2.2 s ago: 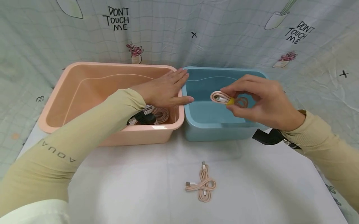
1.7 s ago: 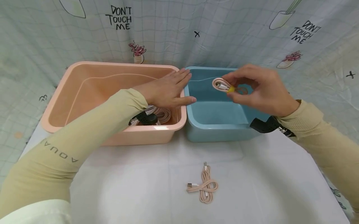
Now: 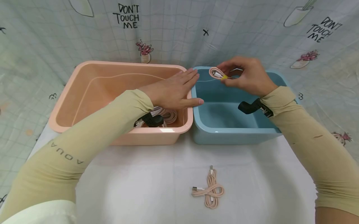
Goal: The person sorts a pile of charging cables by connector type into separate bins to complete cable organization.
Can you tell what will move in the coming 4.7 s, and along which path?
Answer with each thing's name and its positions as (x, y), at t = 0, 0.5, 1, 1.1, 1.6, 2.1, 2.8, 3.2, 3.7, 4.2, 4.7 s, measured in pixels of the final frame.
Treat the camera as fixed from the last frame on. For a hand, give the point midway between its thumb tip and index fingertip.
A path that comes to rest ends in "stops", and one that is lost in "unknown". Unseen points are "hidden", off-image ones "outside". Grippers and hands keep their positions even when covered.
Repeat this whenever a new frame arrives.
pink coiled cable with yellow tie: (224, 76) (222, 80) (222, 81) (220, 83) (209, 114) stops
right hand: (219, 75) (218, 80) (218, 81) (217, 82) (216, 83) (217, 80) (217, 90) (220, 105) (214, 140) (209, 168) (205, 183)

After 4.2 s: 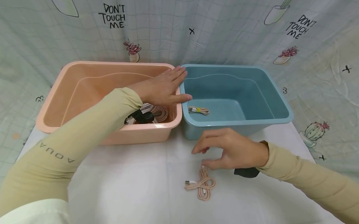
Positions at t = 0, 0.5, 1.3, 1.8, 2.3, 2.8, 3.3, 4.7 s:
small pink coiled cable: (200, 184) (200, 184) (197, 184) (197, 185) (196, 185) (197, 181) (198, 172) (218, 122)
right hand: (198, 161) (195, 176) (194, 190) (194, 189) (194, 189) (194, 184) (196, 174) (212, 124)

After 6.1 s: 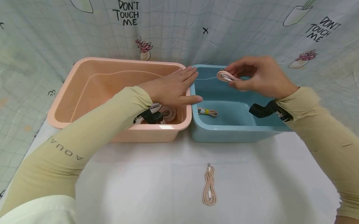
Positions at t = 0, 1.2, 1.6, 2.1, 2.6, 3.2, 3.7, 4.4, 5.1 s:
small pink coiled cable: (231, 78) (220, 82) (220, 82) (209, 102) stops
right hand: (228, 78) (218, 81) (218, 82) (217, 82) (217, 81) (219, 82) (221, 94) (219, 137) (205, 183)

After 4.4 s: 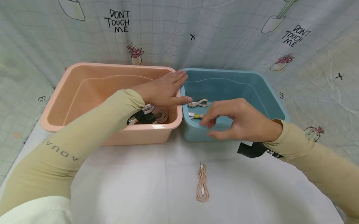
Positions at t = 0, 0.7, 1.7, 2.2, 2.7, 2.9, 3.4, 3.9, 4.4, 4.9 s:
pink coiled cable: (202, 184) (202, 184) (202, 187) (201, 186) (201, 185) (201, 185) (202, 187) (200, 182) (198, 177) (199, 168)
right hand: (205, 133) (195, 177) (201, 188) (199, 184) (199, 184) (200, 185) (202, 188) (199, 186) (195, 181) (197, 172)

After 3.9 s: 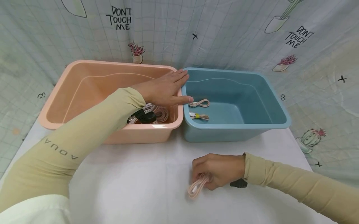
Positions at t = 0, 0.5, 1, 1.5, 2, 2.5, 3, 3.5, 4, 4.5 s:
pink coiled cable: (200, 183) (198, 178) (199, 170) (205, 149) (214, 118) (217, 99) (215, 90) (211, 85) (210, 83) hidden
right hand: (199, 187) (195, 182) (198, 173) (205, 151) (215, 121) (219, 102) (215, 91) (211, 87) (210, 85) unknown

